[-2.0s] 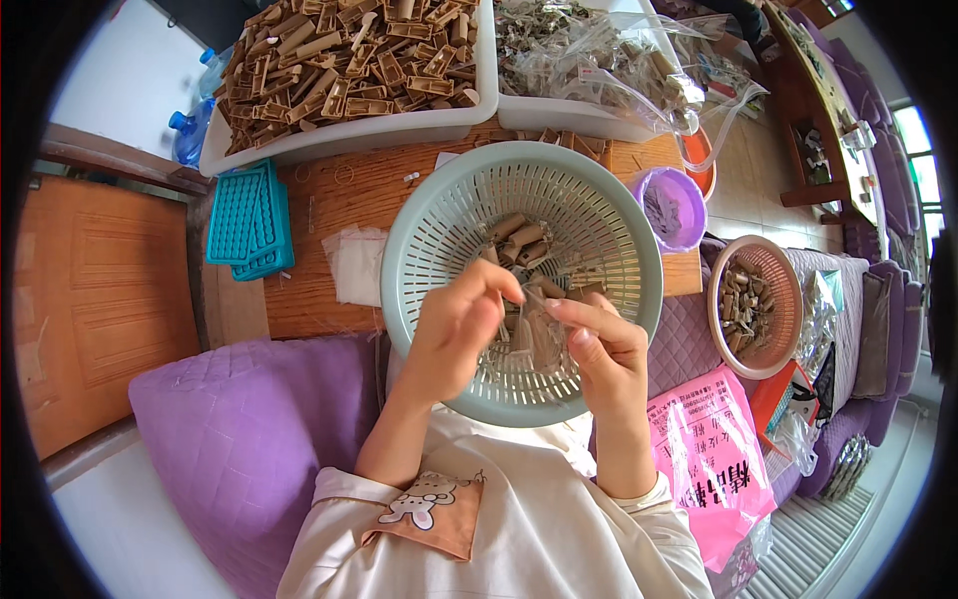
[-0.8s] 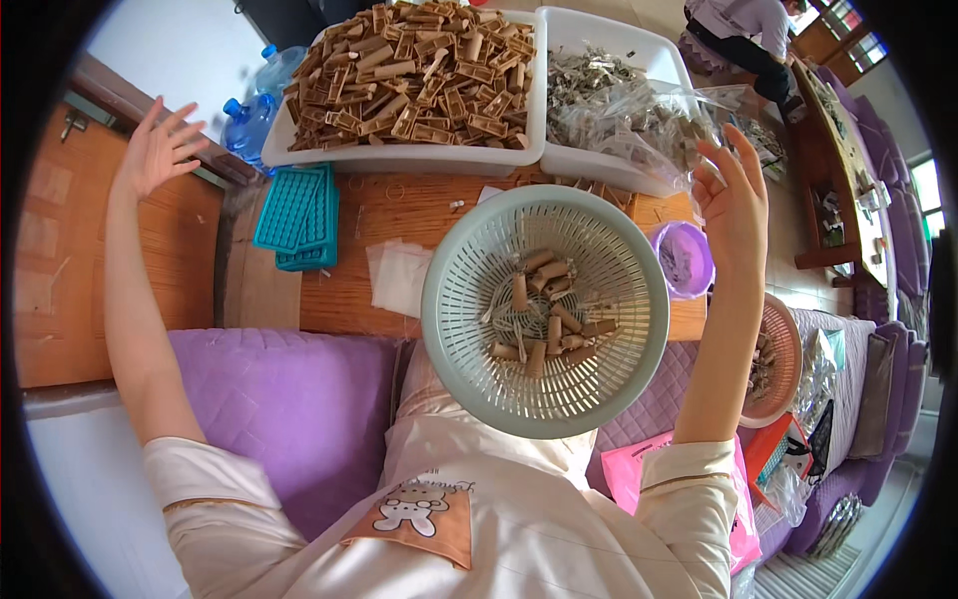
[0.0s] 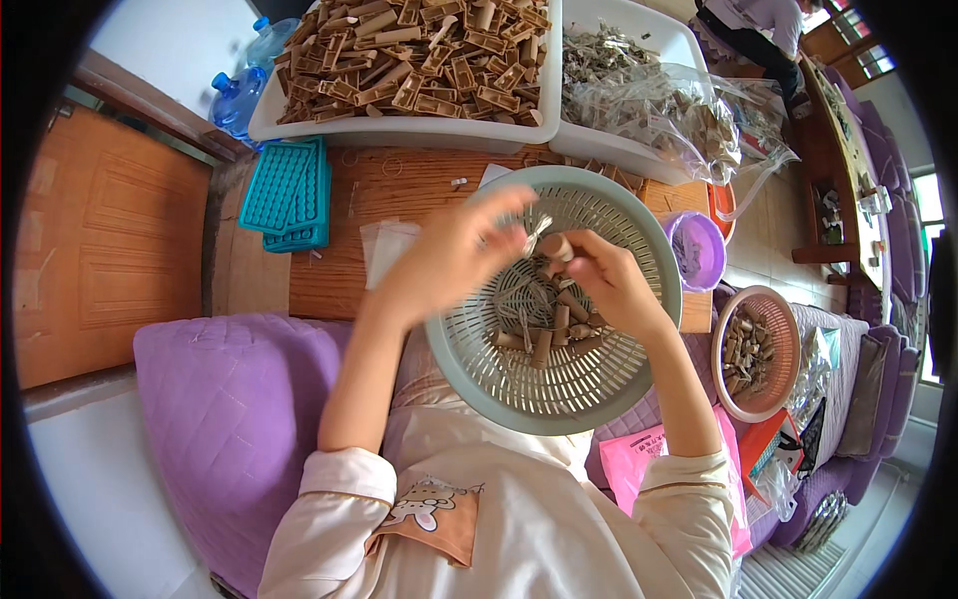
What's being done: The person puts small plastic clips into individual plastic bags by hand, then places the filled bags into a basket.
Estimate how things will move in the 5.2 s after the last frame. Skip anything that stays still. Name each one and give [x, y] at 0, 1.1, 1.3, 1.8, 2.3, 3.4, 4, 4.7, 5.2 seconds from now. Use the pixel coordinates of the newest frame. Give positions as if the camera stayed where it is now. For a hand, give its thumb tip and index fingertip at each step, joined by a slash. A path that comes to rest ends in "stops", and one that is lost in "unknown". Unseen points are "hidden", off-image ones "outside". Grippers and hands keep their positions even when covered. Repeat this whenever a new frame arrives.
brown plastic clip: [557, 249] [600, 362] [585, 313] [519, 330] [545, 304] [548, 313] [550, 306] [519, 340] [527, 343]
small clear plastic bag: hidden hidden hidden hidden [385, 253] [396, 260] [391, 289] [486, 344] [518, 350]
left hand: [529, 236]/[528, 196] [506, 318]/[503, 307] [538, 403]/[536, 395] [502, 354]/[496, 349] [375, 264]/[362, 259] [372, 268]/[374, 236] [396, 294]/[379, 264] [498, 362]/[496, 311] [526, 365]/[525, 318]
right hand: [563, 269]/[559, 244] [592, 397]/[570, 339] [556, 341]/[563, 304] [533, 344]/[524, 309] [552, 324]/[543, 287] [552, 329]/[544, 295] [553, 326]/[567, 294] [540, 342]/[537, 314] [549, 346]/[557, 321]

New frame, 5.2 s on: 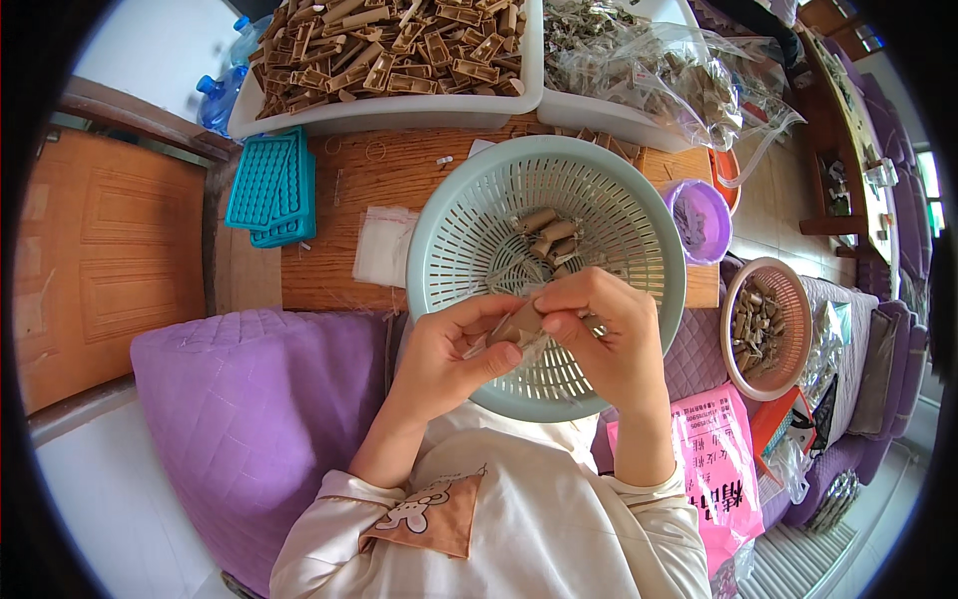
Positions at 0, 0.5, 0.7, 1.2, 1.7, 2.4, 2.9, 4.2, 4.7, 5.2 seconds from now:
brown plastic clip: [518, 325] [519, 322] [517, 314] hidden hidden [532, 346] [553, 370] hidden hidden hidden
small clear plastic bag: [509, 332] [527, 313] [534, 301] [536, 321] [539, 344] [533, 333] [567, 363] hidden hidden hidden
left hand: [518, 349]/[517, 298] [531, 344]/[524, 291] [512, 317]/[488, 282] [504, 320]/[510, 314] [558, 383]/[527, 353] [353, 261]/[364, 256] [538, 318]/[538, 312] [373, 255]/[350, 242] [419, 246]/[393, 251] [394, 250]/[386, 252]
right hand: [541, 328]/[549, 301] [543, 314]/[524, 287] [542, 318]/[533, 288] [526, 365]/[519, 330] [545, 356]/[533, 307] [551, 351]/[547, 308] [617, 343]/[571, 306] [668, 198]/[654, 185] [583, 251]/[580, 241] [566, 249]/[560, 230]

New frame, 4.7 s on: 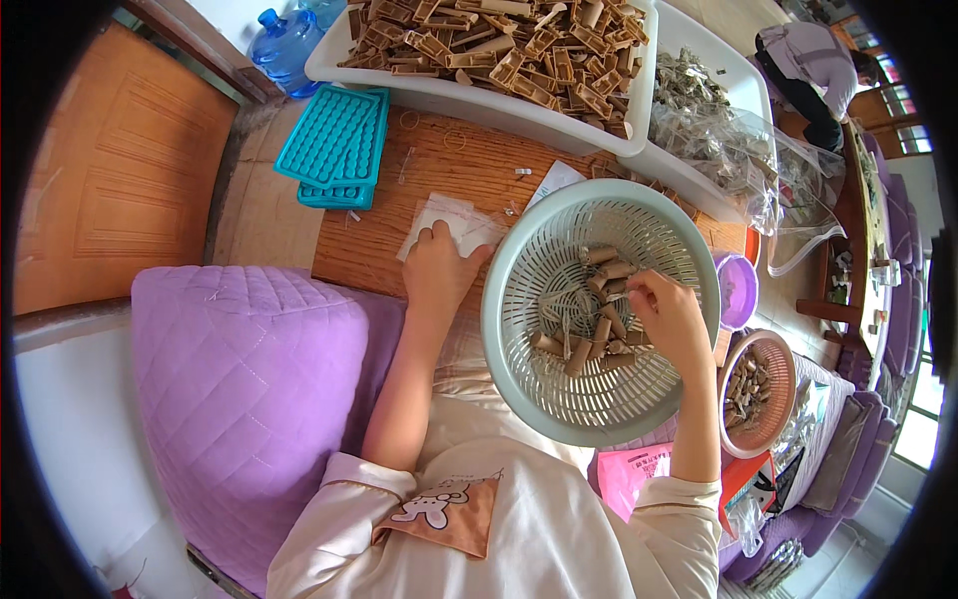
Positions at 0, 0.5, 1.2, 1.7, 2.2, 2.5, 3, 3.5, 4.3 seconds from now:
brown plastic clip: [617, 271] [613, 278] [651, 287] [612, 307] [689, 320] [660, 352] [640, 361] [607, 387] [595, 365]
small clear plastic bag: [455, 229] [456, 235] [578, 329] [604, 349] [605, 326] [601, 336] [610, 350] [606, 386] [614, 355]
left hand: [476, 247]/[448, 246] [451, 245]/[441, 244] [548, 348]/[550, 328] [607, 377]/[609, 341] [591, 347]/[584, 303] [591, 371]/[591, 323] [594, 384]/[594, 329] [591, 407]/[607, 354] [616, 375]/[613, 314]
right hand: [640, 296]/[638, 286] [619, 289]/[617, 270] [675, 321]/[659, 313] [630, 331]/[625, 295] [685, 347]/[699, 315] [660, 378]/[682, 346] [649, 380]/[661, 349] [622, 395]/[628, 370] [585, 394]/[618, 353]

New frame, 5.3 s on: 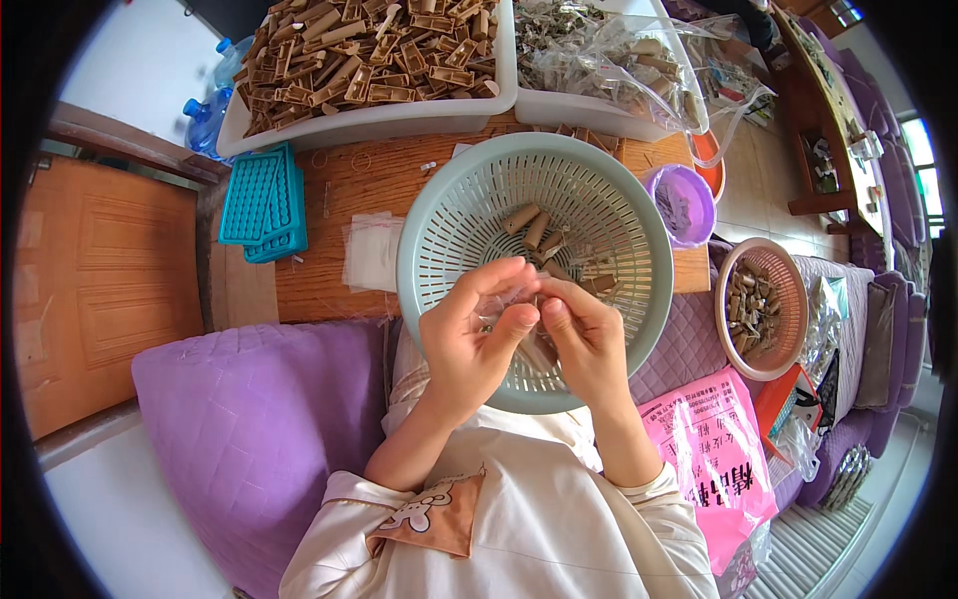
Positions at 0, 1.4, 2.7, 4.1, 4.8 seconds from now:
brown plastic clip: [534, 349] [555, 358] [715, 116] hidden hidden
small clear plastic bag: [521, 320] [573, 348] [715, 111] hidden hidden
brown plastic clip: [536, 231] [536, 231] [536, 231] [568, 194] [572, 232]
left hand: [539, 308]/[516, 258] [539, 309]/[530, 308] [365, 268]/[343, 269] [363, 266]/[357, 263] [363, 261]/[357, 256]
right hand: [542, 305]/[530, 283] [596, 302]/[566, 301] [717, 69]/[741, 101] [569, 212]/[559, 186] [584, 235]/[574, 225]

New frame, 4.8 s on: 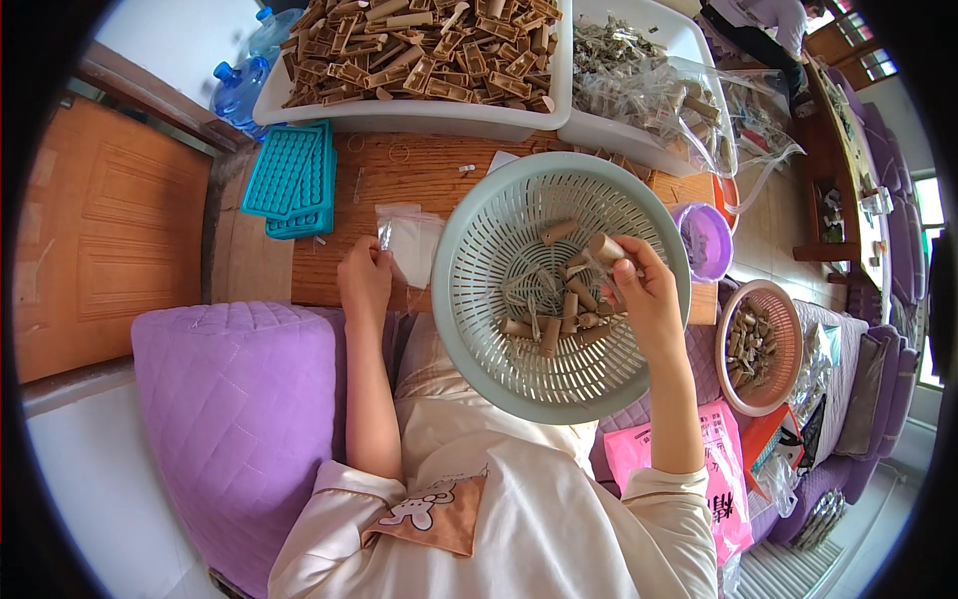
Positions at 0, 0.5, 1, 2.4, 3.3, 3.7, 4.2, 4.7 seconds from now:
brown plastic clip: [608, 253] [591, 269] [582, 276] [551, 292] [542, 305] [535, 348] [543, 326] [554, 337]
small clear plastic bag: [404, 241] [388, 222] [475, 256] [523, 313] [541, 315] [549, 327] [557, 311] [571, 315]
left hand: [384, 252]/[378, 246] [382, 247]/[387, 241] [462, 281]/[449, 261] [515, 327]/[506, 279] [547, 327]/[537, 278] [547, 319]/[545, 284] [531, 291]/[539, 271] [551, 306]/[543, 291]
right hand: [616, 257]/[606, 246] [603, 276]/[591, 259] [587, 290]/[590, 259] [566, 295]/[567, 269] [563, 310]/[560, 282] [543, 343]/[553, 320] [570, 295]/[555, 268] [574, 303]/[558, 269]

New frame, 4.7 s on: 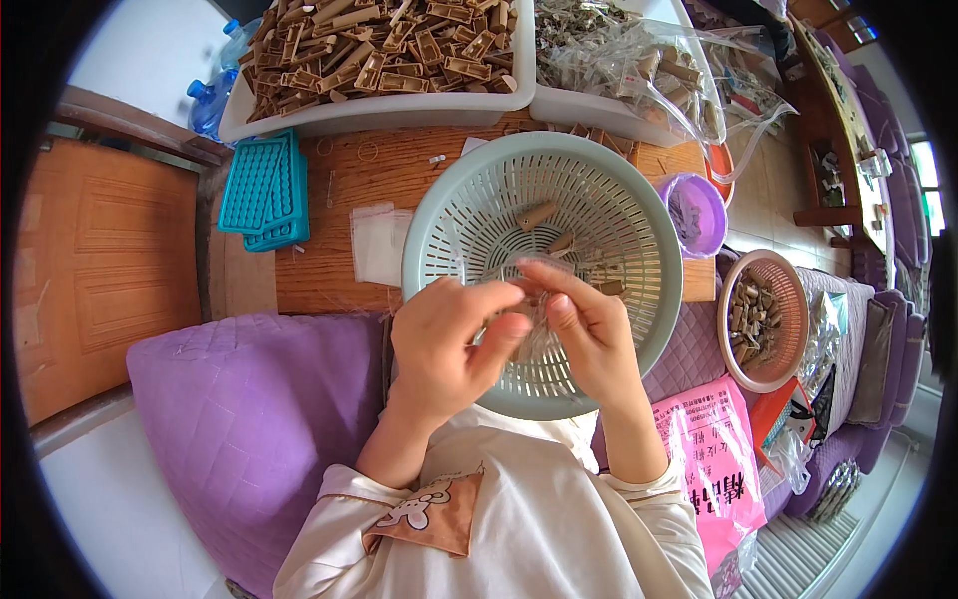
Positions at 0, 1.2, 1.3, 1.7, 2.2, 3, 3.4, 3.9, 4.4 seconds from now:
brown plastic clip: [530, 332] [530, 335] [544, 327] [552, 363] [623, 317] hidden hidden hidden hidden
small clear plastic bag: [539, 311] [530, 325] [544, 321] [564, 358] [628, 317] hidden hidden hidden hidden
brown plastic clip: [536, 214] [536, 214] [536, 214] [536, 214] [536, 214] [538, 215] [533, 226] [552, 163] [599, 195]
small clear plastic bag: hidden hidden hidden [378, 240] [378, 240] [378, 240] [349, 244] [534, 305] [505, 321]
left hand: [517, 303]/[508, 286] [474, 274]/[459, 275] [368, 228]/[364, 226] [548, 308]/[534, 320] [505, 308]/[483, 304] [367, 252]/[351, 258] [353, 255]/[347, 258] [529, 332]/[515, 261] [487, 313]/[490, 301]
right hand: [549, 295]/[529, 260] [556, 323]/[535, 293] [571, 319]/[552, 287] [605, 318]/[560, 294] [670, 259]/[651, 286] [568, 216]/[559, 207] [541, 229]/[534, 213] [546, 187]/[548, 169] [592, 213]/[579, 176]

